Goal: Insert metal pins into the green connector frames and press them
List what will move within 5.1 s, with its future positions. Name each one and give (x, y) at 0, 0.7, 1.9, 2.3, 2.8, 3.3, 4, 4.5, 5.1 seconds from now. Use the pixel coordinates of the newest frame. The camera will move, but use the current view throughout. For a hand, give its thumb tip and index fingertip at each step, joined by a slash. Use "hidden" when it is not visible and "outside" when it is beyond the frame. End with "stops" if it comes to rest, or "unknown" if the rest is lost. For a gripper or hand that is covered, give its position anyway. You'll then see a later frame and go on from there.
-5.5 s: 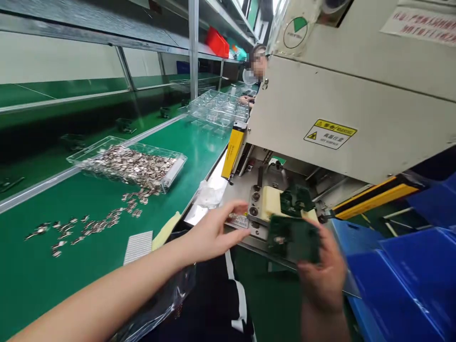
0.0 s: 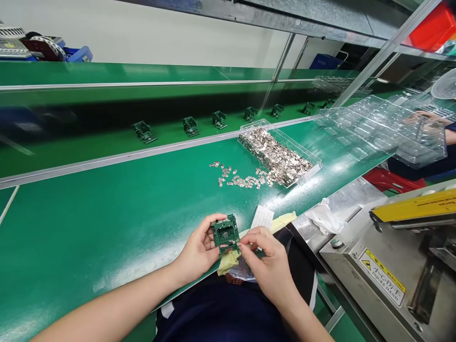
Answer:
green connector frame: (226, 234) (233, 242) (234, 247) (236, 248) (239, 252) (269, 219) (288, 215) stops
white gridded sheet: (261, 220) (261, 220) (261, 220) (261, 220) (261, 220) (261, 220) (263, 240) (262, 241) (259, 241)
left hand: (233, 248)/(226, 219) (229, 244)/(232, 228) (232, 247)/(230, 232) (237, 248)/(234, 234) (240, 252)/(237, 238) (273, 227)/(268, 212) (289, 219)/(288, 205) stops
right hand: (242, 243)/(239, 248) (236, 241)/(238, 249) (237, 246)/(244, 250) (238, 250)/(247, 253) (242, 252)/(251, 257) (278, 253)/(274, 250) (265, 243)/(263, 247) (263, 245)/(263, 248) (257, 248)/(254, 252)

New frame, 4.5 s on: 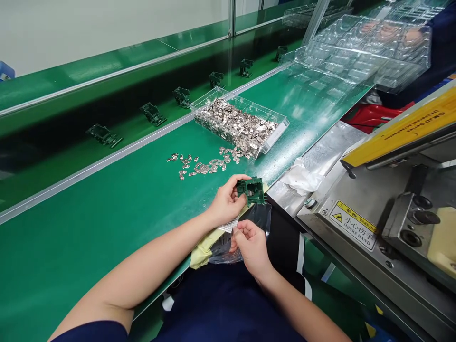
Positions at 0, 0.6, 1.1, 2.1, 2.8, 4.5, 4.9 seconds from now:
green connector frame: hidden hidden outside outside outside (115, 146) (52, 151)
green connector frame: (251, 191) (249, 190) (239, 206) (262, 244) hidden hidden hidden
white gridded sheet: (229, 224) (230, 224) (231, 217) (232, 205) stops
left hand: (251, 196)/(250, 180) (250, 196)/(249, 179) (240, 209)/(237, 192) (253, 240)/(260, 219) outside (124, 156)/(119, 137) (67, 153)/(42, 150)
right hand: (231, 228)/(235, 230) (233, 229)/(233, 233) (261, 223)/(258, 222) (265, 270)/(280, 220) unknown

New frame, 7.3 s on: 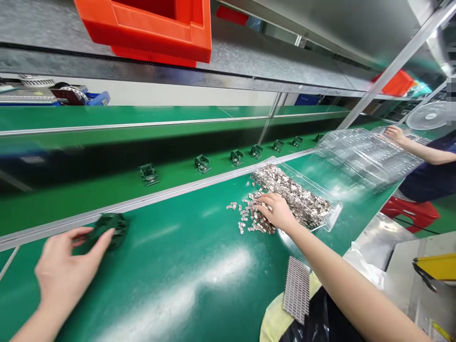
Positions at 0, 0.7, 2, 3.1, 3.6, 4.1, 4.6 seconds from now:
green connector frame: hidden (153, 248) (278, 299) (298, 327) outside (321, 268) (323, 274)
white gridded sheet: (297, 289) (297, 289) (297, 289) (297, 289) (297, 289) (302, 313) (301, 316)
right hand: (257, 205)/(257, 202) (252, 209)/(253, 211) (284, 300)/(293, 298) (309, 325)/(311, 325) outside (321, 328)/(307, 325) (303, 325)/(299, 333)

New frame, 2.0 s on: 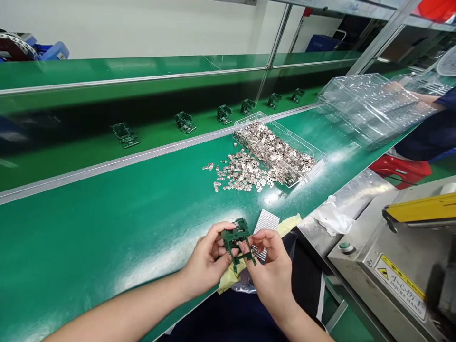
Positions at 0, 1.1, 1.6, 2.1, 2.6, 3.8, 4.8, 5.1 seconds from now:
green connector frame: (239, 243) (251, 263) (275, 276) (291, 218) (291, 223) (267, 214) (271, 245) (275, 248)
white gridded sheet: (265, 231) (265, 231) (265, 231) (265, 254) (264, 255) (270, 227) stops
left hand: (237, 251)/(235, 230) (249, 265)/(246, 245) (270, 278)/(269, 256) (284, 221)/(288, 207) (281, 224)/(289, 212) (267, 219)/(262, 203) (268, 246)/(264, 228) (269, 252)/(269, 234)
right hand: (245, 244)/(253, 242) (259, 262)/(265, 262) (284, 275)/(292, 279) (277, 264)/(268, 262) (262, 262)/(260, 267) (266, 259)/(262, 264) (279, 249)/(276, 249) (277, 248)/(277, 252)

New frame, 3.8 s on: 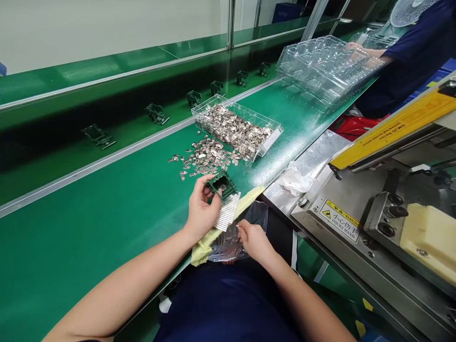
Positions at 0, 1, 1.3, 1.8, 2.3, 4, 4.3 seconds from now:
green connector frame: hidden outside outside outside outside (264, 225) (126, 161)
green connector frame: (222, 186) (223, 210) (226, 212) (244, 227) hidden hidden hidden
left hand: (223, 191)/(217, 178) (221, 212)/(218, 199) (222, 217)/(221, 202) (237, 225)/(238, 209) outside (248, 238)/(272, 209) (114, 162)/(112, 148)
right hand: (241, 228)/(237, 234) (229, 212)/(227, 213) (227, 212)/(227, 215) (245, 246)/(251, 202) unknown

